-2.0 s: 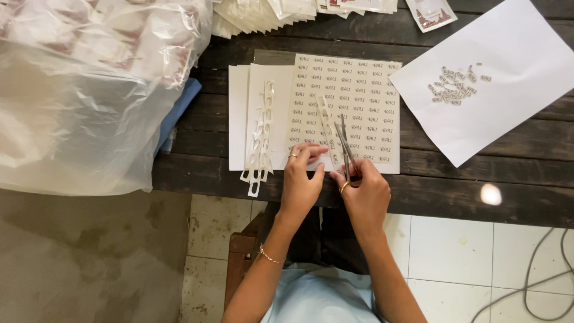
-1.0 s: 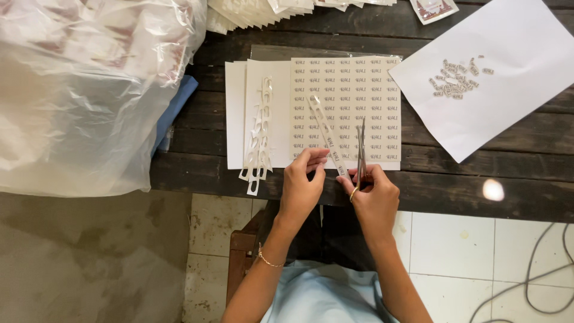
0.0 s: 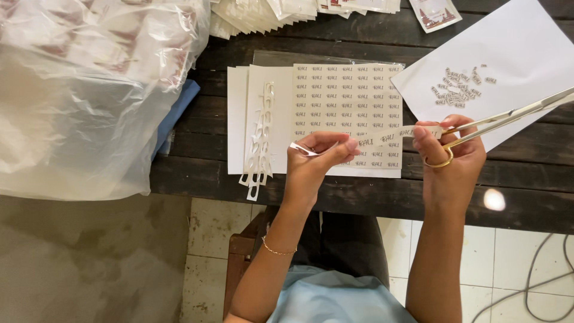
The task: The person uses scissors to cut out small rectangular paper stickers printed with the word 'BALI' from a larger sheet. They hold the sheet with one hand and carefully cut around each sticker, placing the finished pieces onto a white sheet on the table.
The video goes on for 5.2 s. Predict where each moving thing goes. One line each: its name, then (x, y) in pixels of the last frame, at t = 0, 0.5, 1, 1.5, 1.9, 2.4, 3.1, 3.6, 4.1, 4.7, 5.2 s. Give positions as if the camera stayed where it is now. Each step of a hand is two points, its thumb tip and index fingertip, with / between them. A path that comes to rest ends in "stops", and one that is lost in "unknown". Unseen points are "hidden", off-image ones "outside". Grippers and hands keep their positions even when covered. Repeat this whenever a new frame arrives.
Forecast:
metal scissors with gold handles: (504, 118) (474, 129) (363, 168) (347, 180) (342, 176) (352, 178) (359, 179) (363, 174) (375, 160) (377, 164) (379, 167)
narrow strip of BALI stickers: (363, 143) (351, 129) (370, 155) (366, 165) (361, 163) (376, 164) (367, 155) (359, 131) (377, 136) (377, 143) (377, 147)
left hand: (354, 144)/(349, 140) (335, 133)/(338, 125) (355, 154)/(360, 147) (349, 162)/(354, 154) (344, 160)/(349, 151) (361, 165)/(363, 154) (353, 154)/(357, 144) (355, 138)/(348, 123) (371, 146)/(360, 135) (376, 148)/(364, 136) (370, 152)/(364, 138)
right hand: (421, 128)/(444, 127) (415, 140)/(410, 153) (339, 208)/(349, 209) (338, 218)/(336, 205) (402, 247)/(375, 170) (325, 224)/(333, 189) (332, 219)/(341, 217) (329, 216)/(340, 216) (339, 207)/(348, 210) (344, 208)/(355, 214) (349, 213)/(364, 224)

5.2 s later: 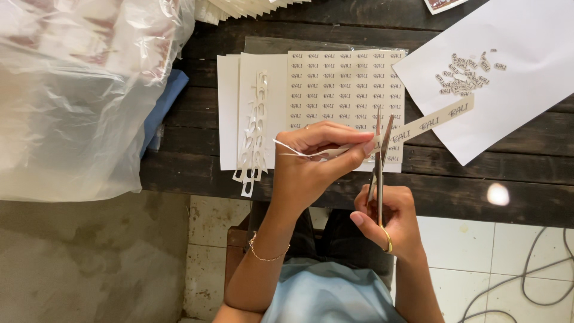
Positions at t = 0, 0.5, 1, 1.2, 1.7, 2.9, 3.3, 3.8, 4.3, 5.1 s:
metal scissors with gold handles: (379, 163) (381, 164) (386, 158) (389, 152) (389, 157) (383, 167) stops
narrow strip of BALI stickers: (378, 144) (379, 146) (378, 139) (382, 135) (386, 139) (376, 128) (381, 133) (379, 133) (380, 136) (380, 141)
left hand: (370, 150)/(364, 134) (368, 150)/(367, 135) (381, 166)/(364, 115) (378, 146)/(364, 143) (379, 148)/(365, 144) (370, 138)/(360, 128) (374, 143)/(365, 132) (373, 141)/(365, 130) (375, 146)/(368, 133) (373, 153)/(368, 140)
right hand: (347, 212)/(363, 222) (350, 212)/(366, 224) (349, 202)/(361, 215) (349, 198)/(358, 213) (352, 202)/(360, 216) (353, 209)/(364, 226) (354, 212)/(365, 225) (357, 214)/(371, 229) stops

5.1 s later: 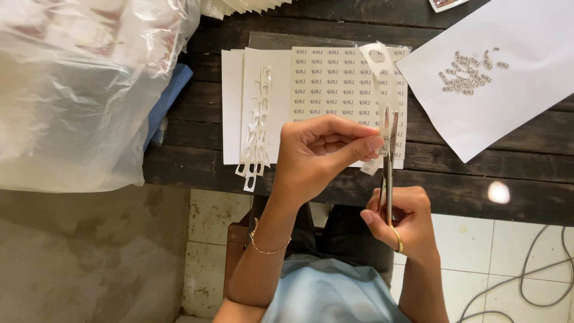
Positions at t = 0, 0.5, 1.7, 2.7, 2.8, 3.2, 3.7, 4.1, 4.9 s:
metal scissors with gold handles: (388, 161) (390, 165) (393, 147) (397, 162) (396, 162) (395, 165) (396, 165) (398, 164) (393, 164)
narrow strip of BALI stickers: (384, 133) (387, 137) (394, 123) (397, 137) (396, 137) (398, 133) (398, 134) (397, 136) (401, 125)
left hand: (377, 145)/(372, 131) (378, 149)/(373, 136) (384, 136)/(379, 143) (383, 142)/(380, 149) (384, 141)/(380, 148) (383, 140)/(381, 145) (385, 140)/(383, 144) (387, 144)/(385, 147) (382, 137)/(377, 134)
right hand: (358, 209)/(373, 224) (362, 211)/(377, 226) (356, 192)/(369, 214) (368, 210)/(385, 226) (368, 211)/(389, 227) (366, 212)/(389, 228) (367, 211)/(384, 228) (367, 211)/(387, 228) (366, 210)/(389, 229)

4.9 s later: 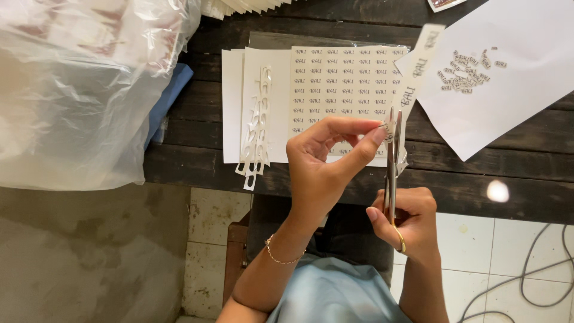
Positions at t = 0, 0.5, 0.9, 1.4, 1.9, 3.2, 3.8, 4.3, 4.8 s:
metal scissors with gold handles: (392, 161) (394, 162) (394, 162) (392, 163) (392, 163) (389, 162) (388, 142) (384, 145) (388, 148)
narrow strip of BALI stickers: (400, 121) (401, 123) (401, 126) (395, 123) (396, 132) (373, 143) (349, 120) stops
small cut-out BALI sticker: hidden hidden hidden hidden hidden (381, 142) (375, 119) (380, 123) (386, 132)
left hand: (380, 133)/(376, 130) (383, 139)/(378, 135) (382, 138)/(378, 135) (383, 140)/(380, 135) (384, 145)/(379, 141) (381, 139)/(375, 135) (372, 120)/(373, 116) (378, 126)/(373, 110) (382, 135)/(379, 119)
right hand: (366, 207)/(388, 226) (367, 210)/(384, 225) (370, 209)/(391, 227) (367, 210)/(393, 228) (369, 211)/(392, 228) (366, 204)/(395, 225) (367, 183)/(384, 211) (348, 196)/(359, 200) (351, 202)/(365, 204)

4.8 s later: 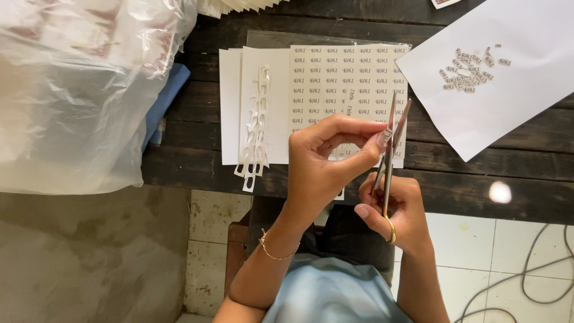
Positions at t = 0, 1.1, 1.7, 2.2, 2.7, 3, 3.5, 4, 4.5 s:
metal scissors with gold handles: (389, 151) (389, 152) (470, 118) (478, 122) (557, 71) (528, 44) (514, 36) (480, 104) (402, 128)
narrow strip of BALI stickers: (346, 126) (346, 126) (346, 126) (346, 126) (346, 126) (346, 126) (355, 162) (347, 153) (368, 168)
small cut-out BALI sticker: (387, 136) (387, 140) (383, 158) (385, 165) (476, 94) (476, 70) (470, 65) hidden hidden
left hand: (383, 139)/(379, 123) (383, 144)/(381, 127) (378, 160)/(381, 137) (379, 186)/(380, 164) (346, 162)/(351, 163) (344, 201)/(339, 171) (337, 207)/(340, 182) (323, 165)/(324, 163) (347, 192)/(345, 185)
right hand: (352, 206)/(365, 207) (355, 203)/(371, 213) (395, 161)/(391, 158) (392, 167)/(391, 169) (478, 92)/(476, 104) (476, 68)/(478, 74) (471, 64)/(480, 74) (431, 125)/(423, 132) (356, 148)/(361, 153)

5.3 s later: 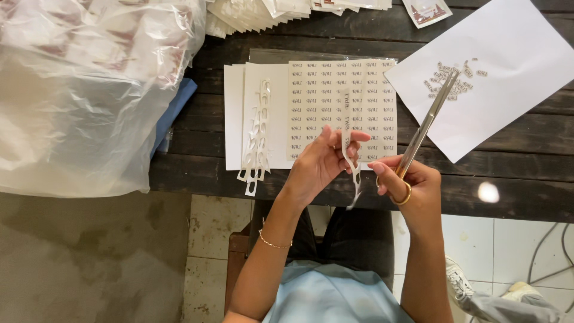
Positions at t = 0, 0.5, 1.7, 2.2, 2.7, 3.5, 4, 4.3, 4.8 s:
metal scissors with gold handles: (423, 131) (433, 127) (372, 164) (372, 162) (375, 162) (377, 163) (383, 163) (385, 166) (386, 167)
narrow strip of BALI stickers: (347, 148) (368, 164) (372, 135) (372, 135) (376, 133) (376, 134) (380, 141) (381, 143) (379, 148)
left hand: (324, 127)/(362, 134) (367, 158)/(373, 176) (366, 141)/(356, 131) (371, 145)/(359, 139) (372, 146)/(360, 141) (373, 148)/(361, 143) (378, 157)/(365, 150) (377, 159)/(366, 149) (375, 161)/(365, 148)
right hand: (374, 164)/(374, 164) (372, 161)/(378, 159) (340, 208)/(352, 214) (341, 206)/(351, 215) (344, 205)/(354, 216) (349, 205)/(358, 219) (354, 208)/(362, 221) (358, 210)/(366, 223) (360, 213)/(367, 225)

